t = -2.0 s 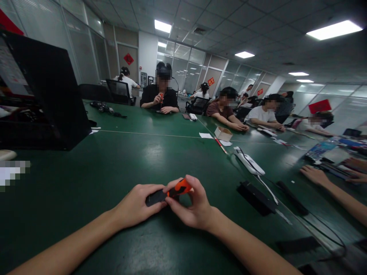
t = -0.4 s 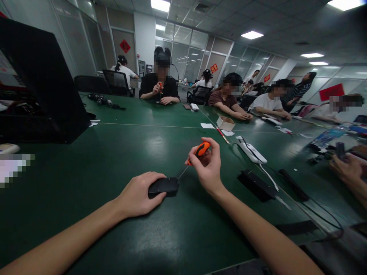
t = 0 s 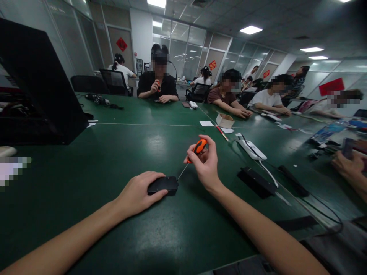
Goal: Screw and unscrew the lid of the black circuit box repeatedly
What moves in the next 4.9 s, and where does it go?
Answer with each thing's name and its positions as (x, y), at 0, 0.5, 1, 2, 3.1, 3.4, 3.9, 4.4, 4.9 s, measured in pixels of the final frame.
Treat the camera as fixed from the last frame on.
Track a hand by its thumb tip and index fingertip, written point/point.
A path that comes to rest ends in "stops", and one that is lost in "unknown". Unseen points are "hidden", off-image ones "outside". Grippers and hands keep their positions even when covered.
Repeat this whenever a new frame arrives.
orange and black screwdriver: (193, 155) (192, 158) (184, 169) (180, 170) (173, 166) (170, 170) (173, 180) stops
black box base with green circuit board: (164, 190) (164, 191) (165, 190) (166, 188) (158, 188) (158, 188) (153, 191) (224, 144) (229, 154)
flat black box lid: (163, 183) (164, 184) (165, 183) (165, 182) (145, 161) (139, 160) (141, 158) (155, 169) (157, 179)
left hand: (165, 191)/(166, 179) (166, 190)/(166, 180) (167, 190)/(168, 179) (167, 191)/(168, 177) (142, 155)/(152, 161) (135, 155)/(148, 158) (143, 156)/(146, 158) (156, 171)/(157, 160) (160, 174)/(160, 162)
right hand: (190, 153)/(198, 138) (189, 150)/(196, 144) (180, 156)/(186, 163) (179, 175)/(185, 169) (177, 170)/(175, 168) (173, 171)/(171, 169) (155, 204)/(147, 186) (222, 147)/(226, 137) (169, 183)/(160, 169)

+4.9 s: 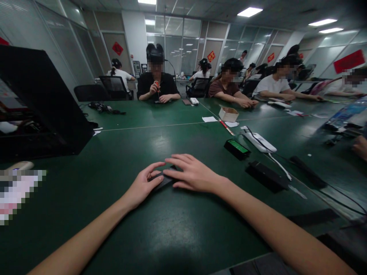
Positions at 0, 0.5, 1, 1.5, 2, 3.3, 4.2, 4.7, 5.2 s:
flat black box lid: (162, 180) (164, 179) (232, 132) (234, 142) (233, 141) (233, 144) (233, 145) (228, 143) (234, 146)
left hand: (166, 176)/(165, 163) (162, 188)/(169, 169) (165, 177)/(169, 172) (164, 177)/(169, 174) (165, 179)/(171, 178) (166, 182)/(172, 182) (166, 182)/(172, 184) stops
right hand: (175, 184)/(165, 170) (171, 190)/(161, 184) (228, 135)/(230, 130) (233, 144)/(234, 141) (231, 143)/(233, 142) (233, 142)/(227, 140) (237, 147)/(232, 144) (232, 148)/(229, 146) unknown

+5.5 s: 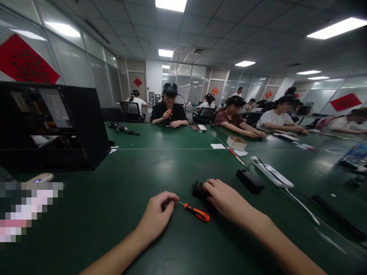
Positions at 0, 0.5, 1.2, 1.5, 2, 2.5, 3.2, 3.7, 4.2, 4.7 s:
orange and black screwdriver: (192, 210) (188, 224) (206, 186) (212, 185) (207, 192) (206, 201) (202, 206) (188, 181) (189, 182) (187, 178)
closed black circuit box: (205, 192) (178, 205) stops
left hand: (174, 201)/(180, 202) (178, 205)/(180, 197) (182, 212)/(184, 198) (182, 211)/(185, 198) (182, 212)/(185, 199) (182, 212)/(185, 199) (183, 214)/(184, 199) stops
right hand: (213, 199)/(205, 194) (194, 230)/(185, 200) (212, 175)/(211, 167) (220, 181)/(223, 170) (215, 194)/(220, 183) (212, 206)/(214, 192) (209, 213)/(201, 207) (189, 179)/(183, 180) stops

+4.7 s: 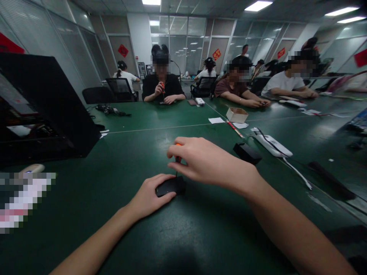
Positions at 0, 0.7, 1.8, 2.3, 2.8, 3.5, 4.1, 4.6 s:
orange and black screwdriver: (178, 159) (182, 159) (179, 161) (179, 159) (179, 159) (180, 165) (174, 170) (173, 171)
left hand: (174, 193)/(177, 178) (175, 194)/(176, 178) (76, 182)/(138, 177) unknown
right hand: (175, 163)/(170, 161) (176, 159)/(173, 154) (174, 168)/(170, 160) (172, 166)/(173, 161) (172, 164)/(173, 160) (172, 164)/(180, 163) (168, 167)/(173, 166) (169, 167)/(172, 167)

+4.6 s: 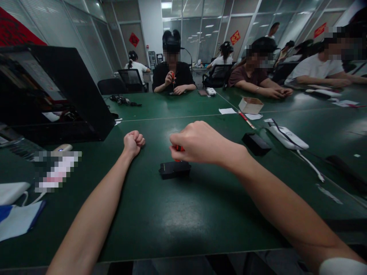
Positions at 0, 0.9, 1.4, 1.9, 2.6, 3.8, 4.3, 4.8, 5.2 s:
orange and black screwdriver: (178, 150) (177, 152) (177, 154) (180, 149) (178, 155) (159, 150) (160, 152) stops
left hand: (139, 139)/(133, 140) (143, 138)/(135, 140) (149, 133)/(150, 142) (165, 148)/(159, 145) (169, 156)/(152, 161) (172, 148)/(169, 158) (173, 150)/(170, 160) (173, 152)/(171, 162) (174, 152)/(171, 163)
right hand: (174, 147)/(178, 148) (150, 145)/(164, 155) (164, 136)/(169, 150) (170, 136)/(168, 135) (172, 146)/(162, 125) (203, 118)/(180, 122) (189, 131)/(202, 132) (197, 141)/(201, 146) (197, 141)/(197, 147)

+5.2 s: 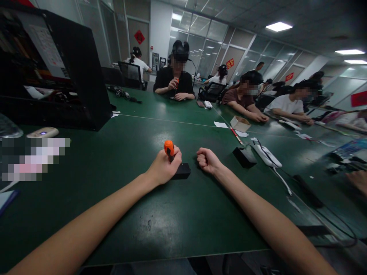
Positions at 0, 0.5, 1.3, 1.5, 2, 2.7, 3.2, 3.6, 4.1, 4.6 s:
orange and black screwdriver: (170, 152) (170, 152) (183, 157) (185, 157) (210, 158) (209, 157) (199, 162) (203, 163) (200, 163) (204, 162)
left hand: (181, 153)/(176, 164) (181, 154)/(177, 164) (182, 175)/(179, 170) (181, 174)/(178, 170) (184, 173)/(183, 164) stops
right hand: (196, 147)/(195, 152) (187, 149)/(194, 156) (188, 157)/(180, 160) (190, 156)/(184, 159) (222, 156)/(212, 158) (221, 156)/(209, 159) (198, 160)/(209, 160) (199, 159)/(207, 162) (204, 157)/(207, 163) (206, 158)/(211, 161)

